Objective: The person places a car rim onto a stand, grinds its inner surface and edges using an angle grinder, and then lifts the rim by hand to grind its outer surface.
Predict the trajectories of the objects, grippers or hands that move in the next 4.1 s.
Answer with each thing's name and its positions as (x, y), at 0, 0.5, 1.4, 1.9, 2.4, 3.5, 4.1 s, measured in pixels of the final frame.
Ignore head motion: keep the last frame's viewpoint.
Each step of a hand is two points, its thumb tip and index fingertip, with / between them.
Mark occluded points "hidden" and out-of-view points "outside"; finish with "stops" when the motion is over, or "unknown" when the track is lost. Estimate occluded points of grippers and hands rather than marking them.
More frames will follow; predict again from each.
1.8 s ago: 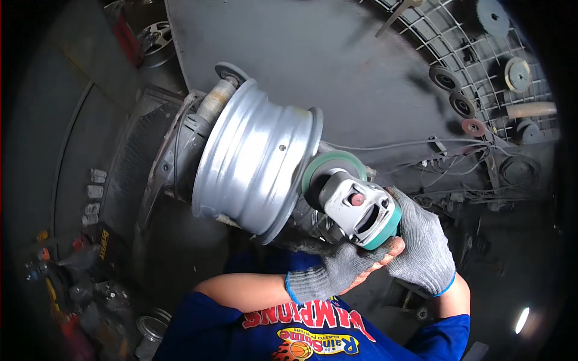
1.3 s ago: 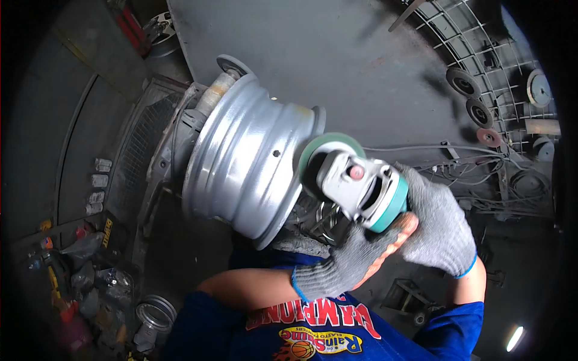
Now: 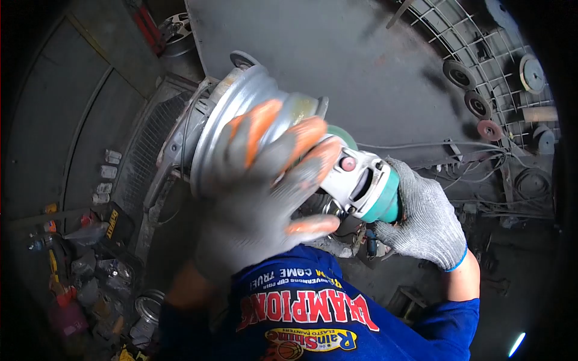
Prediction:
green angle grinder: (361, 183) (364, 157) (401, 152) (356, 192) (362, 148) (359, 169) (369, 103)
left hand: (322, 214)/(316, 152) (345, 185)/(354, 116) (198, 148)/(201, 152) (362, 258)/(359, 263) (373, 189)/(391, 194) (193, 180)/(198, 186) (197, 181)/(197, 177)
right hand: (380, 219)/(383, 161) (389, 193)/(388, 146) (409, 193)/(417, 149) (372, 234)/(390, 175) (373, 189)/(385, 135) (380, 209)/(385, 155) (386, 139)/(389, 111)

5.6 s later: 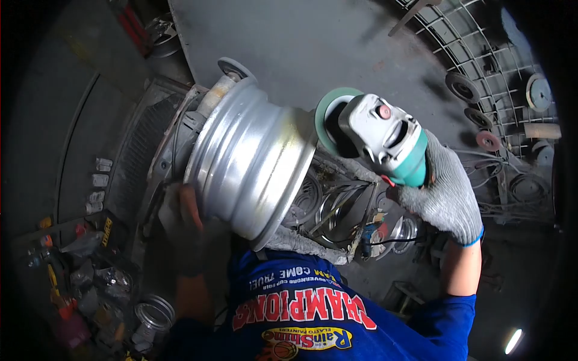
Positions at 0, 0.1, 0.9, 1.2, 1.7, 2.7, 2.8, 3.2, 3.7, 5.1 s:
green angle grinder: (381, 137) (382, 148) (369, 137) (365, 174) (363, 152) (356, 183) (356, 181) (364, 154) (360, 189) (353, 182)
left hand: (193, 193)/(180, 184) (195, 172)/(183, 164) (191, 195)/(185, 193) (208, 147)/(205, 149) (198, 167)/(198, 168) (213, 148)/(204, 147) (209, 150)/(203, 151) (188, 185)/(192, 188) (210, 143)/(205, 144) (204, 157)/(203, 160)
right hand: (397, 182)/(401, 139) (398, 194)/(404, 146) (393, 183)/(392, 140) (391, 217)/(393, 164) (387, 196)/(385, 147) (383, 224)/(383, 169) (384, 224)/(381, 168) (388, 193)/(388, 146) (390, 228)/(391, 175) (381, 226)/(384, 173)

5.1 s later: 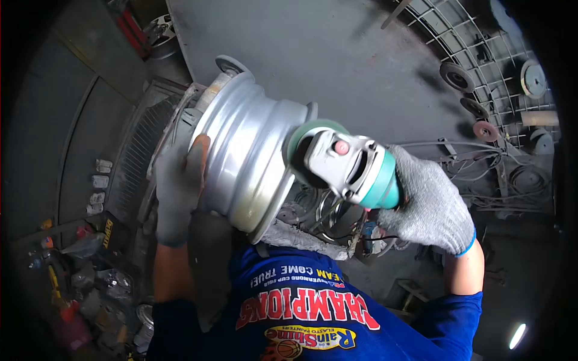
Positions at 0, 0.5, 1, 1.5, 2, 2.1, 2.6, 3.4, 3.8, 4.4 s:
green angle grinder: (349, 168) (367, 136) (353, 164) (367, 136) (419, 143) (399, 151) (347, 169) (374, 131) (334, 192) (356, 127)
silver car wheel rim: (247, 158) (244, 155) (250, 156) (244, 155) (256, 149) (255, 150) (252, 151) (248, 153) stops
left hand: (201, 150)/(200, 152) (188, 177)/(181, 164) (209, 138)/(203, 138) (184, 185)/(178, 178) (211, 118)/(204, 130) (212, 121)/(201, 133) (213, 118)/(204, 137) (187, 163)/(186, 163) (205, 132)/(206, 152) (189, 164)/(189, 165)
right hand: (378, 212)/(380, 158) (394, 183)/(392, 132) (386, 206)/(383, 155) (396, 179)/(396, 136) (430, 188)/(436, 141) (419, 196)/(421, 144) (383, 211)/(384, 161) (401, 176)/(397, 128) (372, 232)/(371, 165) (387, 164)/(384, 120)

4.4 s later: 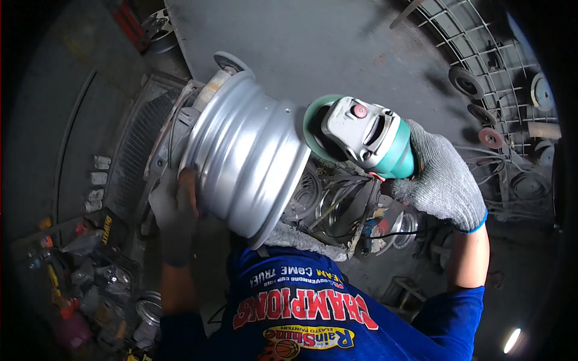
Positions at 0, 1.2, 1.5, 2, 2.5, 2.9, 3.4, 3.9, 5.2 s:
green angle grinder: (363, 137) (366, 141) (415, 179) (389, 218) (379, 235) (399, 249) (402, 240) (397, 236) (368, 261)
left hand: (186, 171)/(186, 172) (182, 183)/(182, 189) (189, 181)/(187, 192) (191, 180)/(190, 196) (187, 172)/(186, 186) (194, 144)/(196, 144) (189, 153)/(184, 172) (186, 162)/(186, 178) (209, 152)/(201, 165)
right hand: (393, 178)/(392, 131) (394, 190)/(396, 141) (398, 210)/(408, 177) (398, 222)/(384, 202) (396, 250)/(375, 217) (413, 264)/(394, 233) (419, 255)/(392, 225) (415, 249)/(385, 219) (388, 275)/(362, 242)

